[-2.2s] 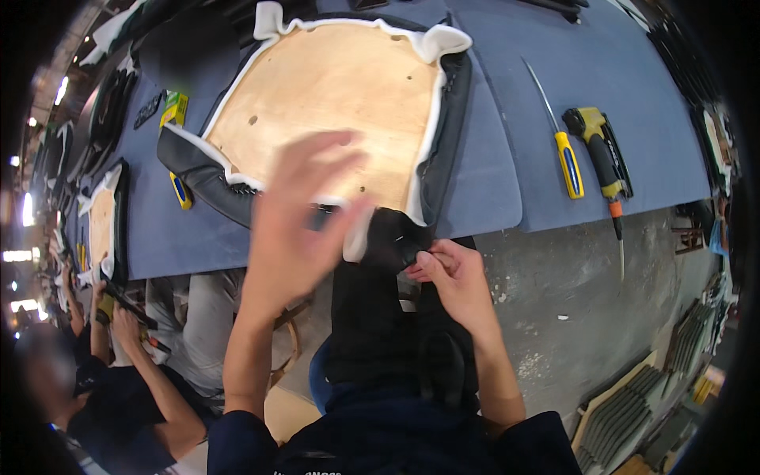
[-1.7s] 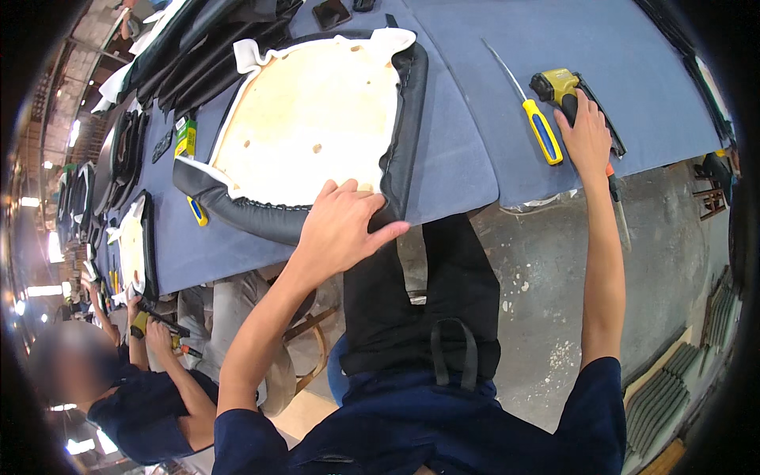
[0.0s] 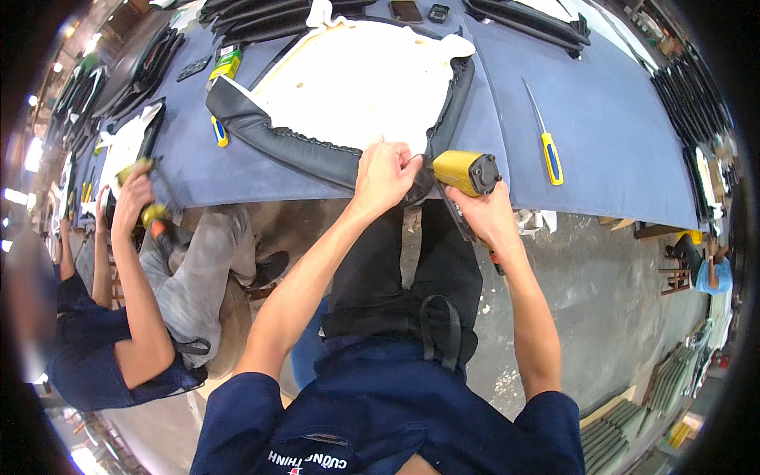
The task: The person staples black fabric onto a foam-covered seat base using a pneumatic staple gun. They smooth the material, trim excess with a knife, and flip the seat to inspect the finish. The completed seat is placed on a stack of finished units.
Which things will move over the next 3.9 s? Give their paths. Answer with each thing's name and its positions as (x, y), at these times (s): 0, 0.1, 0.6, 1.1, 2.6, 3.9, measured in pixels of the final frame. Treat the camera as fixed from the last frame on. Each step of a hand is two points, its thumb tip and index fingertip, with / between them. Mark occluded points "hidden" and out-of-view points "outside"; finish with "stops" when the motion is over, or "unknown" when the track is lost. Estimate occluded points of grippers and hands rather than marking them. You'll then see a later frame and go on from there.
wooden seat base with foam and black cover: (350, 104) (352, 106) (352, 96) (341, 90) stops
yellow and black pneumatic staple gun: (470, 192) (478, 192) (478, 191) (558, 118) stops
long screwdriver with yellow and blue handle: (547, 139) (547, 139) (547, 139) (547, 139) (520, 234) (512, 133)
left hand: (419, 162)/(402, 171) (421, 161)/(404, 170) (425, 155)/(407, 161) (425, 173)/(413, 161) (430, 145)/(414, 141) (437, 148)/(424, 143)
right hand: (451, 187)/(454, 171) (453, 189)/(455, 173) (456, 193)/(461, 177) (566, 151)/(580, 138) (527, 263)/(535, 235) (545, 121)/(520, 110)

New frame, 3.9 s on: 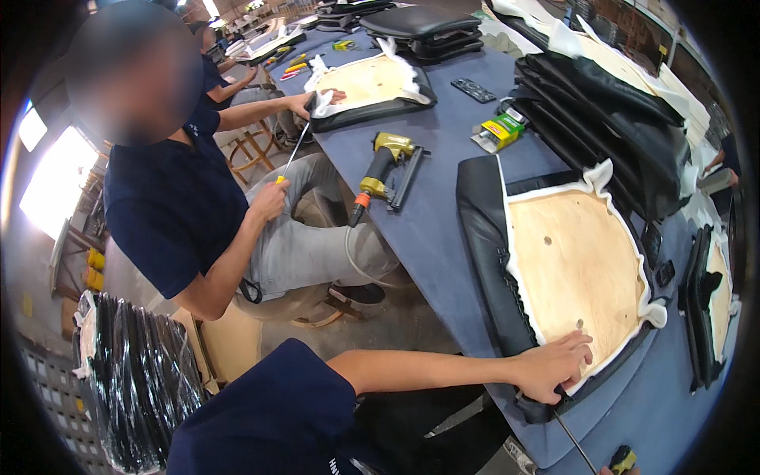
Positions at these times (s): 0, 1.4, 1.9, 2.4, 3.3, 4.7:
wooden seat base with foam and black cover: (564, 279) (562, 274) (564, 275) (562, 279) (562, 274) (537, 285)
long screwdriver with yellow and blue handle: (589, 463) hidden hidden hidden (560, 466) (628, 425)
left hand: (553, 400)/(553, 389) (550, 395)/(550, 383) (553, 392)/(552, 382) (550, 398)/(547, 388) (592, 332)/(607, 308) (467, 349)/(477, 331)

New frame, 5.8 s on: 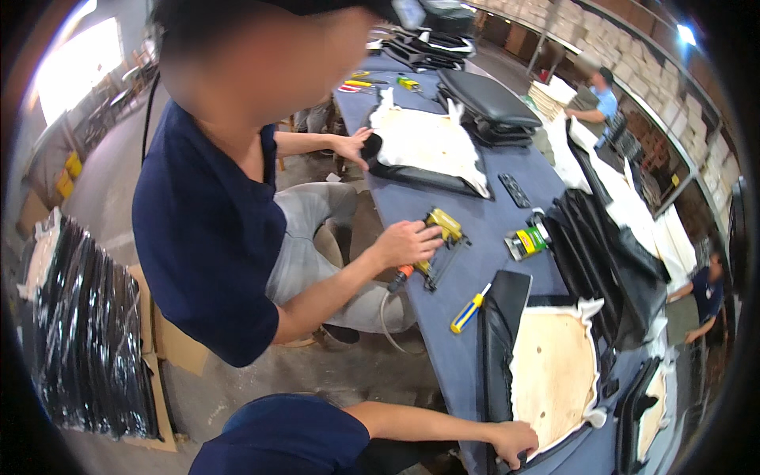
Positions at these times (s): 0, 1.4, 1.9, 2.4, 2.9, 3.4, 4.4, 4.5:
wooden seat base with foam and black cover: (546, 374) (548, 354) (538, 348) (537, 351) (541, 351) (556, 370) (535, 350) (538, 351)
long screwdriver with yellow and blue handle: hidden outside (491, 469) outside outside outside (554, 449) (557, 448)
left hand: (512, 466)/(522, 455) (501, 434)/(504, 429) (506, 431)/(501, 422) (506, 429)/(503, 419) (506, 430)/(505, 420) outside/(516, 463) (501, 447)/(508, 431) (502, 450)/(506, 436)
right hand: outside outside outside outside outside outside (527, 474)/(544, 468) outside

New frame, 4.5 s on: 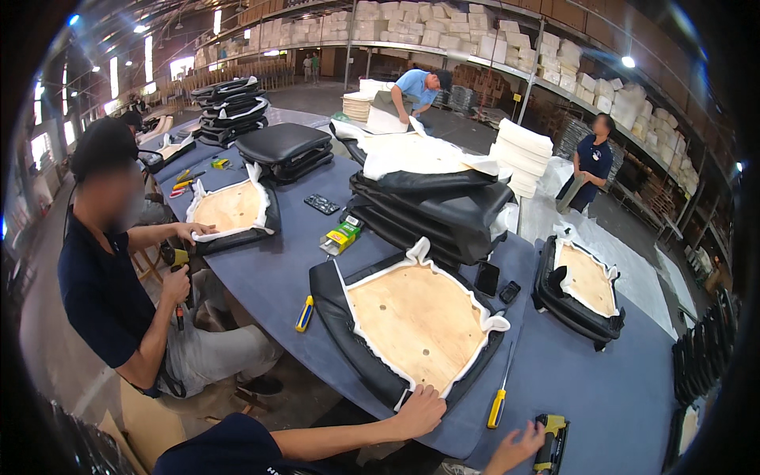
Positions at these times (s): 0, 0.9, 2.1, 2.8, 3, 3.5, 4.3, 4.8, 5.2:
wooden seat base with foam and black cover: (410, 327) (411, 329) (432, 336) (435, 337) (437, 336) (435, 335) (432, 341) stops
yellow and black pneumatic staple gun: (550, 444) (547, 463) (425, 461) (420, 463) (415, 465) (413, 457) (420, 474) (409, 472) (409, 462)
left hand: (439, 420)/(432, 407) (428, 419)/(422, 413) (421, 418)/(410, 410) (420, 415)/(418, 398) (423, 412)/(418, 393) (425, 415)/(420, 398) (425, 417)/(421, 405) (424, 408)/(420, 401) (421, 405)/(409, 400)
right hand: (516, 430)/(531, 420) (545, 457)/(550, 453) (421, 461)/(433, 448) (414, 461)/(429, 451) (411, 460)/(426, 452) (409, 456)/(422, 449) (413, 472)/(427, 463) (406, 470)/(425, 461) (406, 459)/(424, 449)

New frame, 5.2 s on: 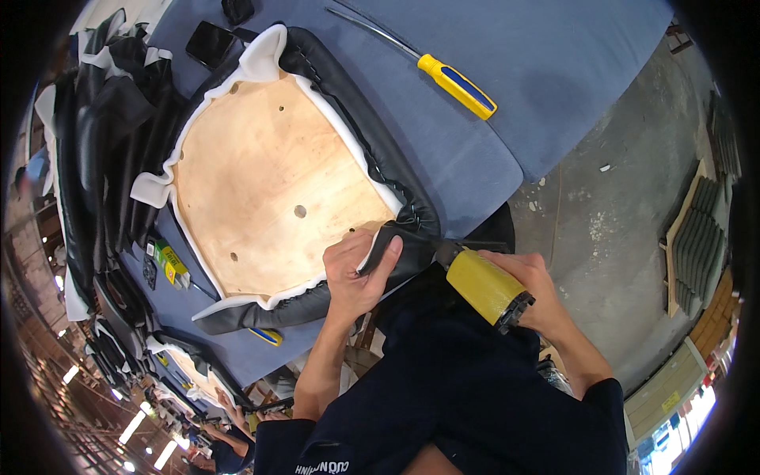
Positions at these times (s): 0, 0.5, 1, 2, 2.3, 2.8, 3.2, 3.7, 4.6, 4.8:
wooden seat base with foam and black cover: (283, 190) (283, 186) (277, 200) (272, 194) (268, 200) (267, 182) (269, 192) (254, 211) (266, 203) (276, 203)
yellow and black pneumatic staple gun: (487, 286) (465, 279) (505, 260) (496, 203) (513, 213) (514, 202) (515, 193) (525, 223) (500, 237) (503, 238)
left hand: (396, 239)/(383, 259) (401, 238)/(393, 247) (428, 252)/(397, 235) (436, 191)/(410, 178) (432, 191)/(412, 182) (435, 173)/(407, 161) (438, 188)/(411, 179) (436, 210)/(407, 210) (411, 209)/(396, 195) (419, 211)/(417, 183)
right hand: (481, 298)/(476, 255) (463, 292)/(463, 261) (491, 280)/(504, 252) (503, 231)/(505, 213) (504, 241)/(505, 221) (514, 219)/(516, 193) (512, 223)/(513, 203) (504, 238)/(508, 213) (473, 259)/(487, 234) (474, 265)/(493, 237)

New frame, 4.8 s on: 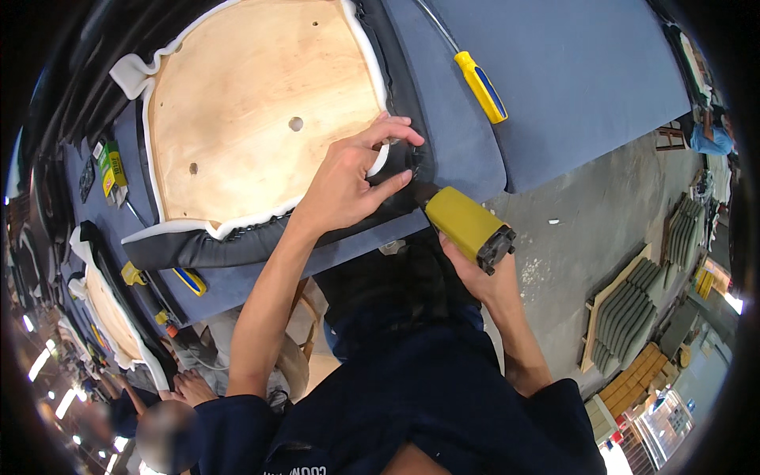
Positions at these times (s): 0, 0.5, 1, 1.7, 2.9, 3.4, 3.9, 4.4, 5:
wooden seat base with foam and black cover: (267, 119) (261, 107) (260, 129) (263, 141) (263, 105) (264, 106) (253, 113) (247, 115) (243, 107)
yellow and black pneumatic staple gun: (468, 228) (481, 233) (478, 233) (471, 228) (498, 173) (482, 163) (502, 179) (492, 163) (488, 150)
left hand: (405, 174)/(415, 146) (382, 191)/(366, 149) (396, 175)/(367, 169) (393, 178)/(373, 176) (416, 113)/(387, 110) (417, 118)/(383, 117) (404, 125)/(384, 94) (405, 107)/(387, 94) (392, 102)/(370, 102)
right hand: (435, 246)/(458, 226) (455, 247)/(472, 229) (447, 248)/(460, 231) (438, 239)/(452, 225) (469, 180)/(471, 158) (458, 170)/(459, 150) (474, 182)/(475, 166) (460, 168)/(467, 162) (455, 154)/(463, 147)

